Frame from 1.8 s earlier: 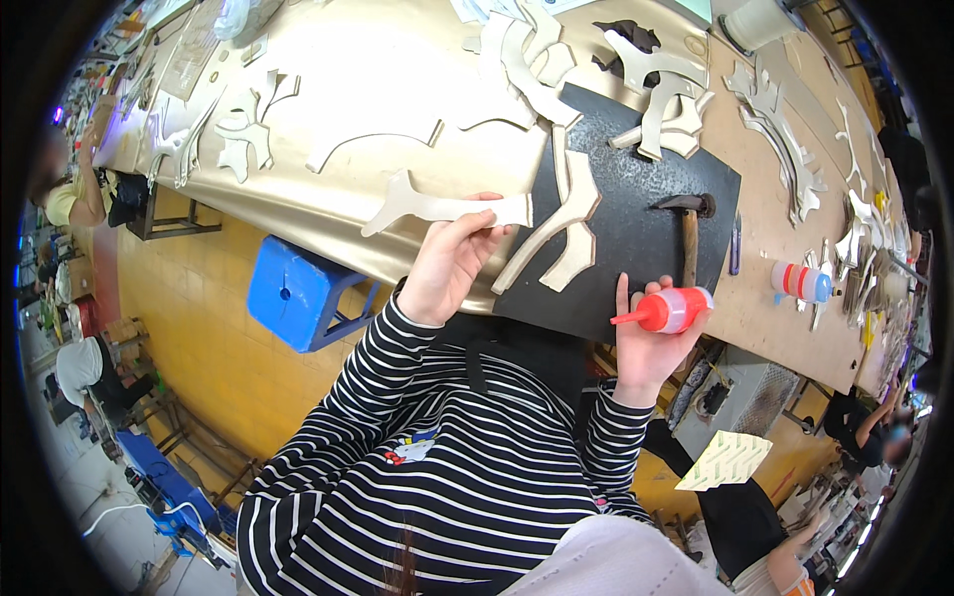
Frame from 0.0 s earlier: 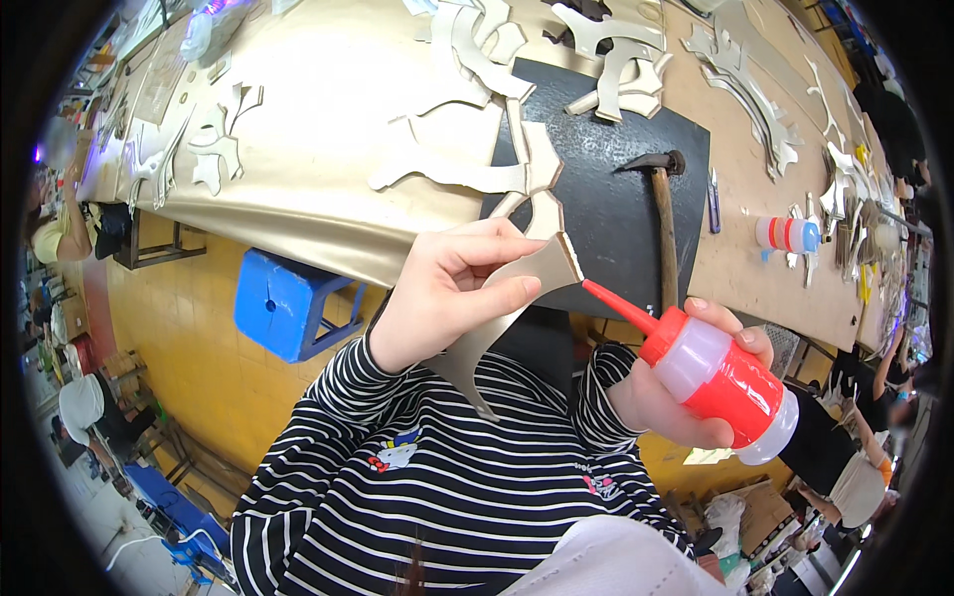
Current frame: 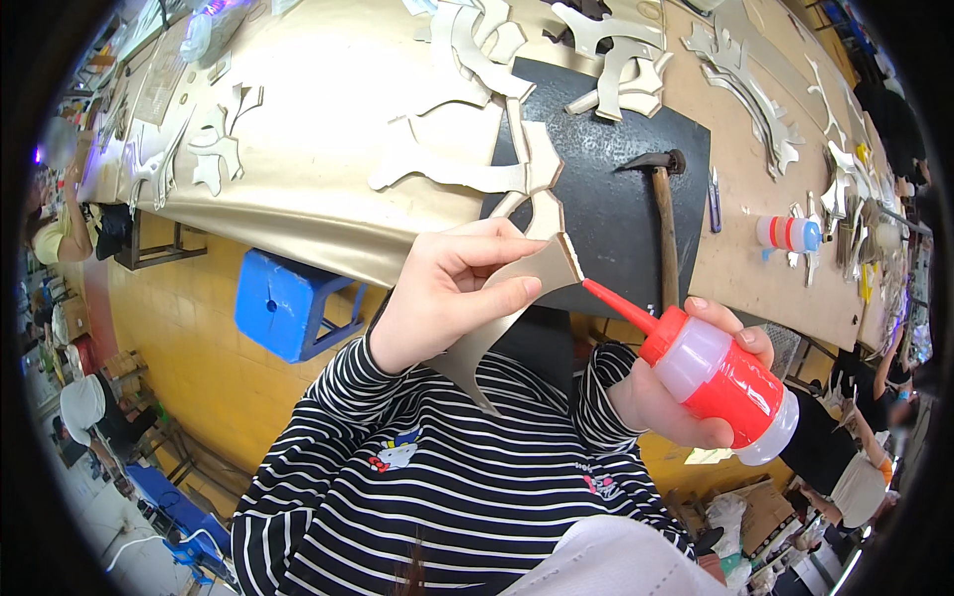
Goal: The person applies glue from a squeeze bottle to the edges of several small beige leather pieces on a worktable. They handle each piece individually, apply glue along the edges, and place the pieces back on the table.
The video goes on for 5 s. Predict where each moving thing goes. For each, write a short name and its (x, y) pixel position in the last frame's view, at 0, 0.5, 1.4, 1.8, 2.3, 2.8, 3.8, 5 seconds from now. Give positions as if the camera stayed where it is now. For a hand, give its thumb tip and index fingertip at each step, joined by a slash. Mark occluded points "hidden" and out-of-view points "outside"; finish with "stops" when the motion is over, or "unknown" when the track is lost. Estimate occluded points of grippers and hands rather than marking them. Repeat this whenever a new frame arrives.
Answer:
red-capped glue squeeze bottle: (713, 378) (705, 372) (593, 311) (619, 301) (717, 345) (708, 349) (705, 346) (697, 362)
beige Y-shaped leather piece: (484, 320) (491, 331) (500, 272) (484, 270) (398, 189) (394, 209) (393, 212) (402, 211)
left hand: (536, 290)/(552, 248) (540, 304)/(560, 265) (504, 259)/(508, 210) (513, 288)/(538, 171) (505, 233)/(510, 207) (513, 270)/(519, 238) (510, 283)/(528, 253) (518, 281)/(530, 252)
right hand: (716, 466)/(757, 349) (690, 458)/(748, 337) (656, 301)/(548, 262) (698, 288)/(574, 222) (765, 412)/(727, 310) (749, 425)/(734, 293) (746, 426)/(732, 293) (714, 440)/(719, 313)

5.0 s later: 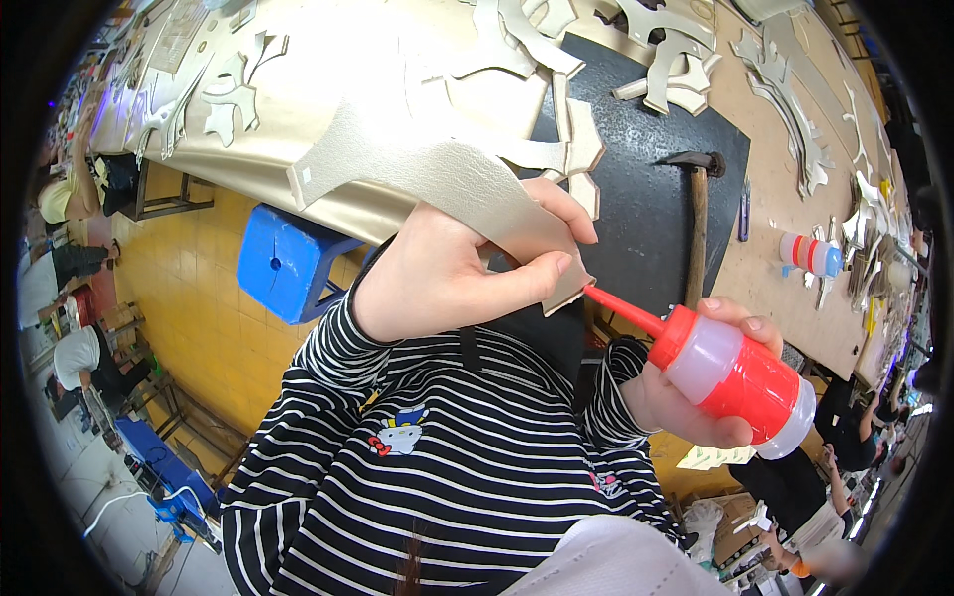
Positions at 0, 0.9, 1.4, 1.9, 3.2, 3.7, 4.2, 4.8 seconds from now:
red-capped glue squeeze bottle: (727, 375) (722, 381) (717, 380) (719, 379) (700, 389) (701, 383) (720, 370) (703, 379)
beige Y-shaped leather piece: (450, 176) (445, 175) (437, 174) (438, 169) (431, 166) (435, 164) stops
left hand: (562, 268)/(577, 238) (556, 265)/(571, 236) (553, 264)/(572, 236) (556, 263)/(571, 234) (551, 259)/(566, 230) (550, 254)/(566, 226) stops
right hand: (733, 457)/(754, 329) (728, 480)/(743, 330) (724, 479)/(743, 328) (731, 481)/(741, 327) (700, 491)/(721, 336) (703, 479)/(721, 328) (736, 447)/(748, 320) (720, 467)/(731, 327)

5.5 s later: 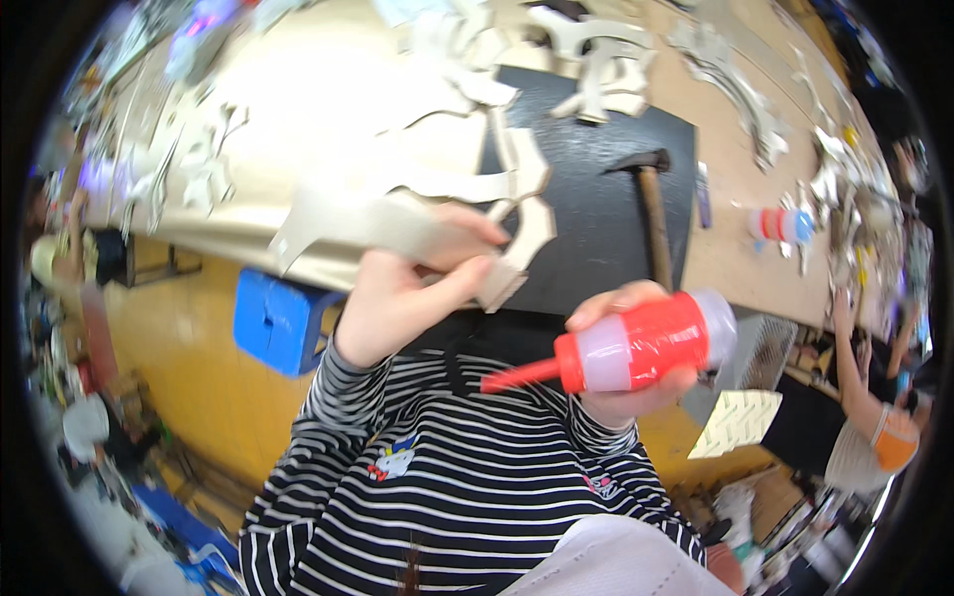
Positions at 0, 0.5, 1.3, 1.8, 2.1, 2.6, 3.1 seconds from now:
red-capped glue squeeze bottle: (644, 343) (732, 257) stops
beige Y-shaped leather piece: (388, 223) (450, 229) (720, 381) (727, 440) (728, 424) (739, 421) (751, 430)
left hand: (482, 261)/(492, 238) (443, 237)/(469, 221) (647, 395)/(646, 413) (572, 359)/(584, 348) (574, 344)/(581, 331) (510, 237)/(516, 215) (459, 186)/(460, 160)
right hand: (702, 388)/(621, 292) (739, 255)/(721, 227) (682, 410)/(674, 404) (743, 410)/(744, 401) (742, 398)/(744, 391) (762, 410)/(766, 407) (624, 340)/(630, 333)

